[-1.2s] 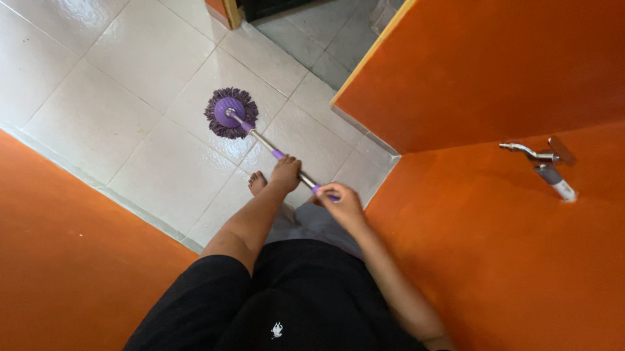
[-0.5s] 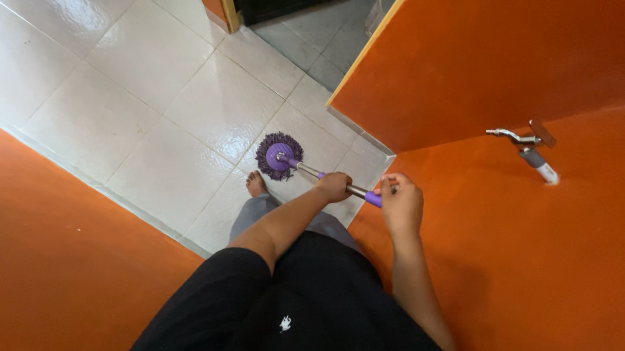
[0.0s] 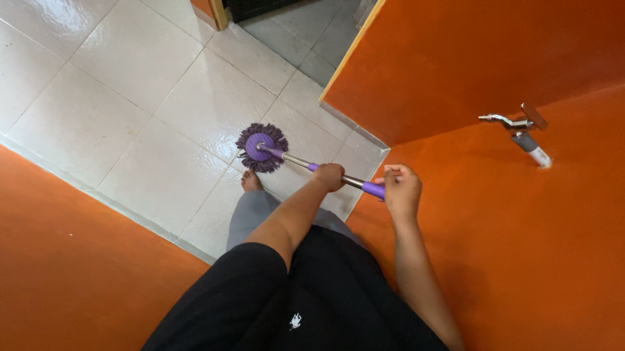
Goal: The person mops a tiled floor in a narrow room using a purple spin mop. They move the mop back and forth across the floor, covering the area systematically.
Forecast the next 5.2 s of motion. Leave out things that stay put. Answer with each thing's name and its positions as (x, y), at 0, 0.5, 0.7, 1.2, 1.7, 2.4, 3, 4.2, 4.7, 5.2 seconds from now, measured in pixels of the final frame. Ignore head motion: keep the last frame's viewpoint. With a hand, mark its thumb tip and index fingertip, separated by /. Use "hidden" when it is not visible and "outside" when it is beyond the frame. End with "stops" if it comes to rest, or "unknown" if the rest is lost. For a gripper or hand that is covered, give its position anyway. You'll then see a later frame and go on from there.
purple spin mop: (291, 159) (243, 144) (236, 144) (277, 157) (279, 159) (253, 144) (208, 123) (301, 161) (230, 146) (232, 133)
left hand: (343, 182)/(339, 180) (283, 175)/(283, 171) (274, 172)/(273, 166) (328, 192)/(325, 187) (329, 195)/(328, 191) (301, 181)/(300, 177) (256, 156)/(252, 152) (346, 184)/(341, 183) (281, 170)/(281, 169) (284, 154)/(284, 152)
right hand: (385, 168)/(384, 169) (295, 180)/(298, 179) (278, 178)/(279, 175) (354, 188)/(349, 186) (354, 181)/(355, 183) (325, 173)/(325, 172) (260, 162)/(261, 166) (400, 155)/(390, 179) (315, 163)/(318, 179) (325, 139)/(316, 151)

